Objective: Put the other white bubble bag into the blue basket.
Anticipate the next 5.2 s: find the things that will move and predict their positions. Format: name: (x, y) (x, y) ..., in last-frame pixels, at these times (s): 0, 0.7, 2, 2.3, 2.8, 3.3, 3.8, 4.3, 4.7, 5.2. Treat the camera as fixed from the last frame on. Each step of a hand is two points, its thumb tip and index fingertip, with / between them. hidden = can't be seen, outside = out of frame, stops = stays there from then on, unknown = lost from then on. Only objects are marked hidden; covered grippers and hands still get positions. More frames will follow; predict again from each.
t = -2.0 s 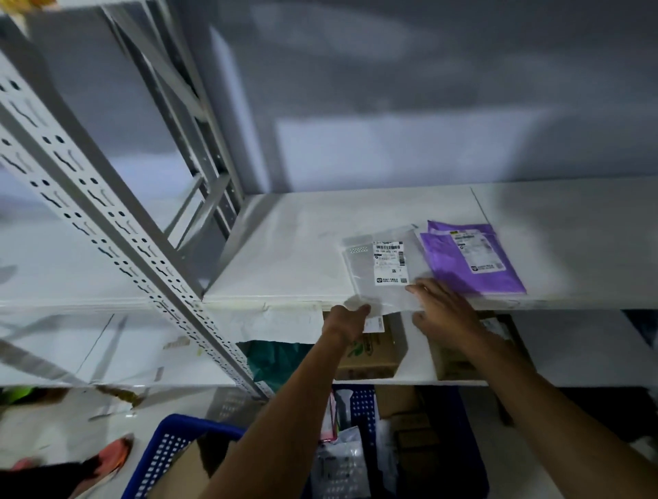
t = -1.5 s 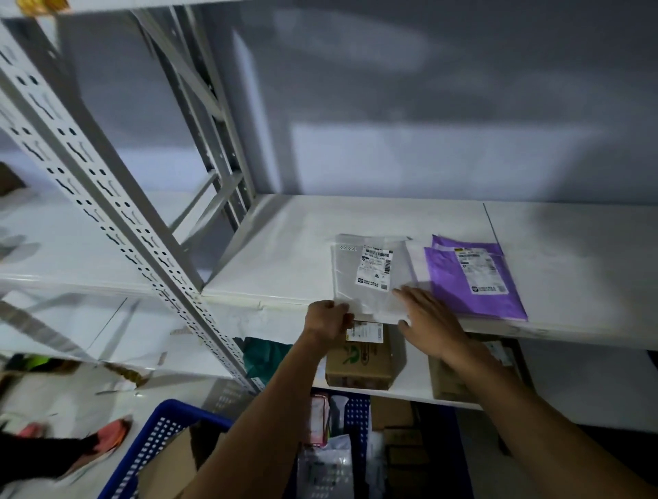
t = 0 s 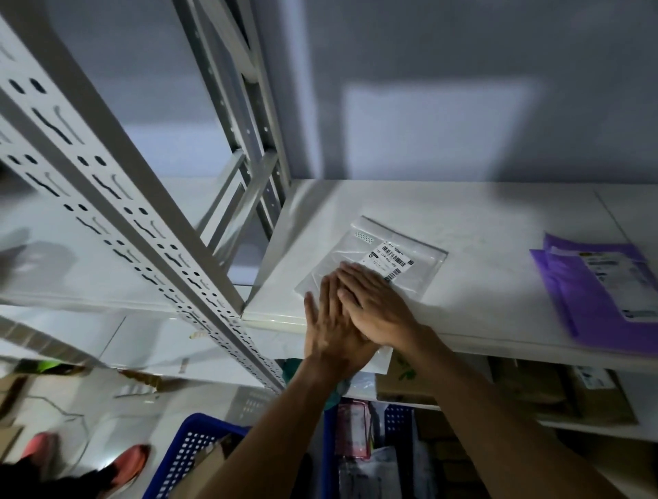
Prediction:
white bubble bag with green print: (374, 268) (373, 276) (386, 279) (388, 269) (389, 271) (388, 271) (387, 273) (389, 276) stops
left hand: (390, 329)/(352, 275) (399, 331)/(345, 275) (399, 312)/(366, 285) (383, 269)/(373, 258) (382, 264)/(372, 238) (382, 263)/(368, 238) (389, 290)/(373, 258) (385, 288)/(372, 258) (379, 293)/(362, 263) (367, 355)/(378, 298)
right hand: (342, 291)/(341, 273) (388, 270)/(387, 249) (385, 259)/(389, 232) (389, 268)/(396, 250) (390, 262)/(388, 243) (388, 254)/(388, 231) (394, 253)/(401, 228) (392, 284)/(391, 261) (414, 300)/(414, 270) (413, 302)/(416, 270)

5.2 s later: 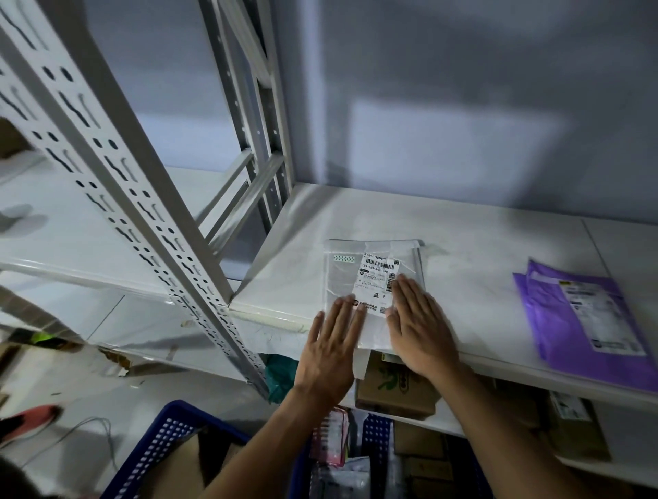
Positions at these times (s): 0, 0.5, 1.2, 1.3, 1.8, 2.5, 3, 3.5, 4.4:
white bubble bag with green print: (374, 288) (382, 298) (404, 366) (409, 383) (378, 488) (363, 467) (351, 485) (345, 494) (347, 492)
left hand: (342, 356)/(358, 302) (349, 368)/(362, 308) (368, 444)/(352, 384) (327, 414)/(317, 391) (308, 480)/(313, 482) (325, 466)/(327, 467) (322, 480)/(316, 485) (322, 476)/(319, 467) (333, 469)/(327, 476)
right hand: (392, 310)/(399, 281) (403, 347)/(400, 338) (416, 437)/(416, 421) (428, 463)/(428, 439) outside (395, 488)/(391, 479) (380, 492)/(382, 495) outside (365, 485)/(371, 496)

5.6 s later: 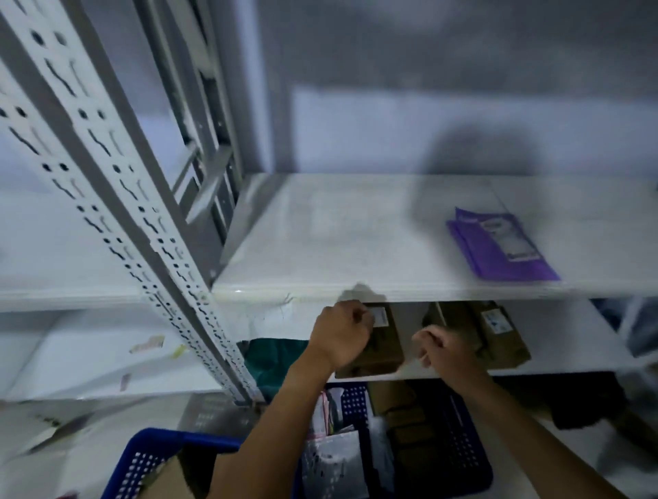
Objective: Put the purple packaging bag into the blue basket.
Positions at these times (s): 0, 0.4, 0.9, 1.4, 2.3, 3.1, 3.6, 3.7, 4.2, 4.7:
purple packaging bag with white strip: (504, 246) (504, 246) (501, 248) (494, 248) (348, 246) (367, 241) (407, 255) (405, 256) (399, 263) (402, 262)
purple packaging bag: (462, 244) (462, 244) (462, 244) (460, 245) hidden (310, 256) (321, 256) stops
left hand: (368, 313)/(372, 323) (417, 287)/(417, 294) (472, 260)/(456, 254) (488, 267)/(467, 260) (326, 256)/(315, 257) (348, 256)/(356, 241) (407, 271)/(384, 257) (408, 274)/(379, 247) (406, 253)/(411, 225) (408, 246)/(398, 226)
right hand: (421, 337)/(414, 347) (490, 282)/(483, 292) (534, 267)/(546, 254) (510, 267)/(524, 250) (374, 277)/(378, 248) (394, 252)/(396, 256) (423, 257)/(426, 244) (418, 252)/(420, 239) (406, 264)/(406, 250) (410, 245)/(411, 233)

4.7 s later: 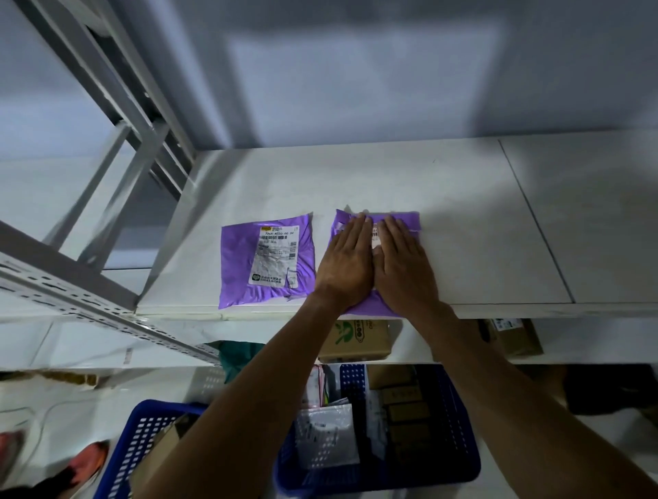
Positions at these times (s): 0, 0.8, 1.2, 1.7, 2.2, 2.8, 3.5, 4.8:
purple packaging bag with white strip: (375, 260) (377, 267) (381, 276) (396, 311) (393, 364) (335, 432) (315, 433) (329, 442)
left hand: (375, 248)/(367, 218) (373, 278)/(349, 249) (379, 289)/(345, 258) (357, 323)/(343, 317) (378, 350)/(374, 342) (294, 386)/(302, 386) (269, 404)/(277, 404) (309, 432)/(307, 434)
right hand: (376, 248)/(384, 227) (377, 278)/(387, 254) (387, 289)/(403, 263) (414, 304)/(413, 274) (427, 331)/(437, 313) (373, 419)/(370, 415) (351, 408)/(341, 404) (350, 428)/(349, 431)

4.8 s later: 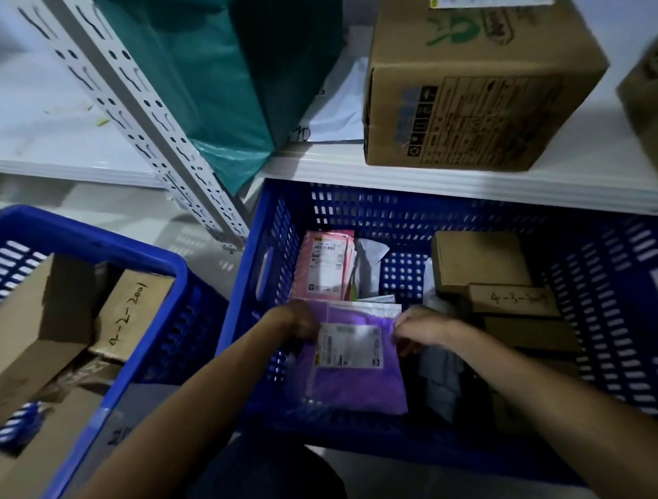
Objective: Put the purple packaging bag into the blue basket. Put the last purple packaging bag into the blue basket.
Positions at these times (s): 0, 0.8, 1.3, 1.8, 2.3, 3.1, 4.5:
purple packaging bag with white strip: (350, 357) (340, 370) (340, 376) (338, 373) (342, 367) (335, 362) (335, 362)
left hand: (313, 334)/(308, 338) (311, 351)/(323, 324) (327, 358)/(329, 346) (320, 358)/(314, 361) (317, 350)/(312, 349) (334, 151)/(346, 161) unknown
right hand: (394, 345)/(394, 346) (377, 338)/(376, 343) (344, 358)/(354, 357) (346, 367)/(351, 369) (371, 352)/(385, 364) (424, 201)/(413, 210) unknown

